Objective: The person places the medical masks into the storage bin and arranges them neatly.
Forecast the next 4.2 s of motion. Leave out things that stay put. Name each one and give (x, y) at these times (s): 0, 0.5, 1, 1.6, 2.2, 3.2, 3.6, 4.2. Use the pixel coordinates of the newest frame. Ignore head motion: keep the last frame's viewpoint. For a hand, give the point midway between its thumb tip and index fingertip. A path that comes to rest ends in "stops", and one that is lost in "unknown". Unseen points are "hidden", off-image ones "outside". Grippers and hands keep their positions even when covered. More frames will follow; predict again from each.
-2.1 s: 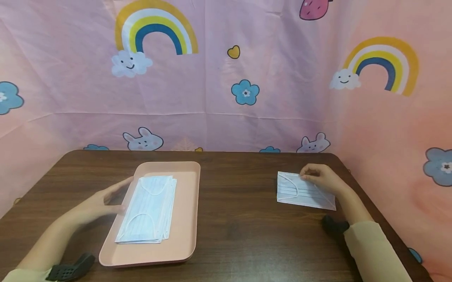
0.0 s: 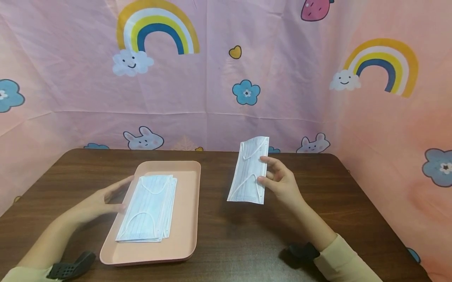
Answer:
light blue medical mask: (249, 171) (229, 170) (205, 172) (172, 185) (153, 195) (145, 206) stops
right hand: (252, 169) (231, 169) (206, 172) (172, 182) (154, 188) (145, 197) (149, 203) (150, 206)

